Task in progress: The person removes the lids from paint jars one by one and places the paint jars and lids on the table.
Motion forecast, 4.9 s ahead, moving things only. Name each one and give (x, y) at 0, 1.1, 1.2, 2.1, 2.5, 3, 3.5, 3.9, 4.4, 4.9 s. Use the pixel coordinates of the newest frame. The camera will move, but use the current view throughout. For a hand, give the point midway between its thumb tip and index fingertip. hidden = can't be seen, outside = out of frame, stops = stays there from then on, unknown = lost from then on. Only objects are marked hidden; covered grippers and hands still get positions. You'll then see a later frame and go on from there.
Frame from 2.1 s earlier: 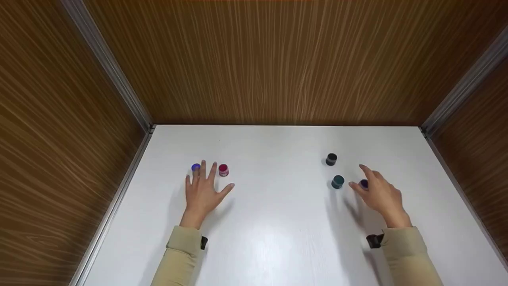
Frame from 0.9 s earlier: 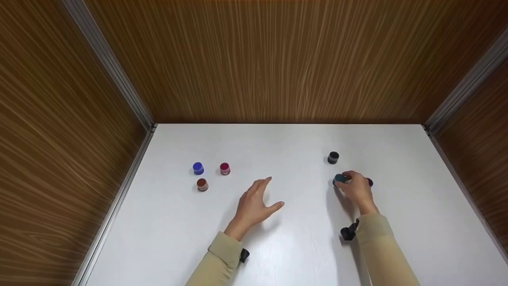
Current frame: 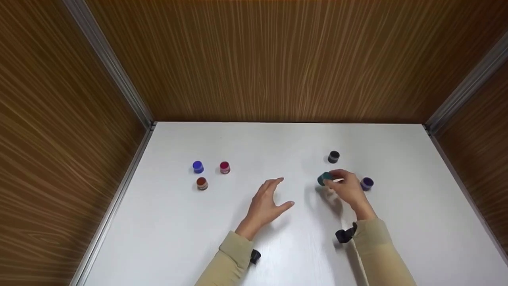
green paint jar: (322, 180) (295, 185) (294, 185) (293, 187) (294, 187) (290, 186) (288, 185) (285, 184) stops
green paint jar lid: (327, 176) (302, 181) (301, 182) (299, 184) (298, 183) (296, 183) (293, 182) (291, 181) stops
left hand: (292, 188) (302, 184) (301, 185) (300, 186) (301, 186) (298, 185) (295, 183) (293, 183) stops
right hand: (330, 176) (304, 182) (304, 181) (302, 180) (303, 181) (300, 179) (299, 180) (296, 180) (293, 178) (291, 180)

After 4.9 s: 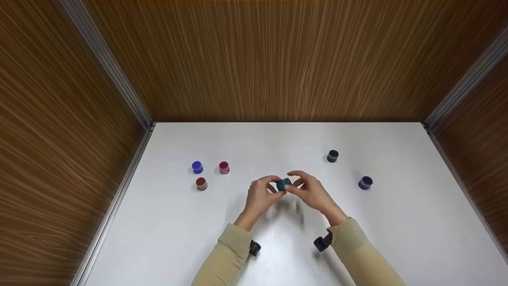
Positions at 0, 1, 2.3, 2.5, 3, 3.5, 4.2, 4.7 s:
green paint jar: (281, 185) (281, 185) (281, 189) (281, 190) (282, 195) (280, 191) (280, 191) (270, 183)
left hand: (288, 184) (287, 184) (288, 188) (288, 190) (288, 194) (287, 190) (285, 190) (275, 183)
right hand: (290, 179) (290, 179) (290, 185) (290, 187) (292, 192) (290, 188) (293, 188) (296, 188)

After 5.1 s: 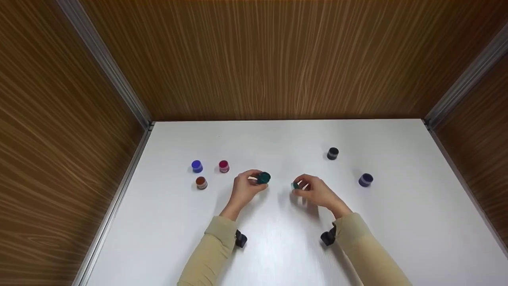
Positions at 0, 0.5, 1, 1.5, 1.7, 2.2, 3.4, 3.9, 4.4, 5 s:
green paint jar lid: (295, 186) (292, 178) (284, 173) (281, 171) (281, 171) (277, 172) stops
left hand: (269, 177) (265, 174) (267, 172) (267, 170) (267, 171) (267, 171) (262, 170) (273, 175) (285, 182) (289, 186)
right hand: (297, 186) (293, 177) (287, 172) (285, 170) (284, 169) (284, 171) (304, 168) (330, 158) (337, 153) (334, 157)

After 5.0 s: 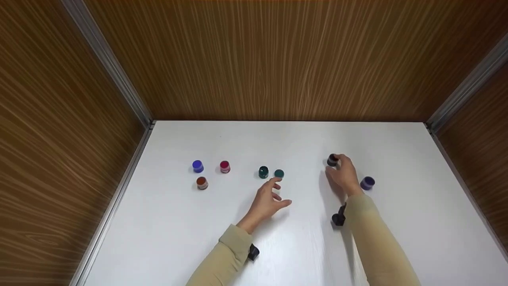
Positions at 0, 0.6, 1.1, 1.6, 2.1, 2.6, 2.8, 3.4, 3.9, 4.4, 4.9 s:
black paint jar: (332, 162) (329, 168) (325, 177) (310, 187) (299, 195) (292, 195) (291, 195) (287, 195) stops
black paint jar lid: (333, 157) (331, 165) (327, 172) (315, 183) (305, 191) (298, 192) (296, 191) (294, 193) stops
right hand: (336, 160) (333, 164) (329, 172) (318, 183) (308, 190) (301, 190) (299, 190) (300, 186) (296, 191) stops

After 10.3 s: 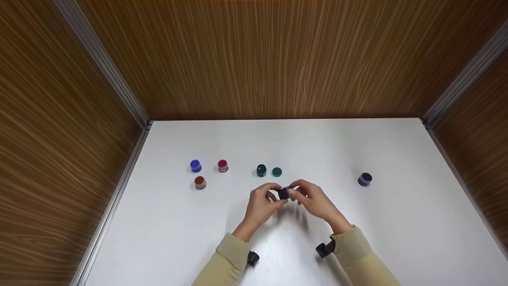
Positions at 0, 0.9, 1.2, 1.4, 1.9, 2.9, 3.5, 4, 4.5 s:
black paint jar: (283, 194) (283, 194) (282, 194) (281, 193) (276, 191) (262, 189) (259, 184) stops
black paint jar lid: (288, 192) (289, 191) (289, 191) (290, 191) (293, 193) (292, 194) (286, 187) (282, 185) (278, 185)
left hand: (289, 193) (289, 193) (287, 194) (285, 194) (280, 190) (268, 189) (264, 184) stops
right hand: (292, 187) (292, 188) (294, 189) (295, 190) (297, 192) (294, 193) (289, 186) (284, 184) (282, 184)

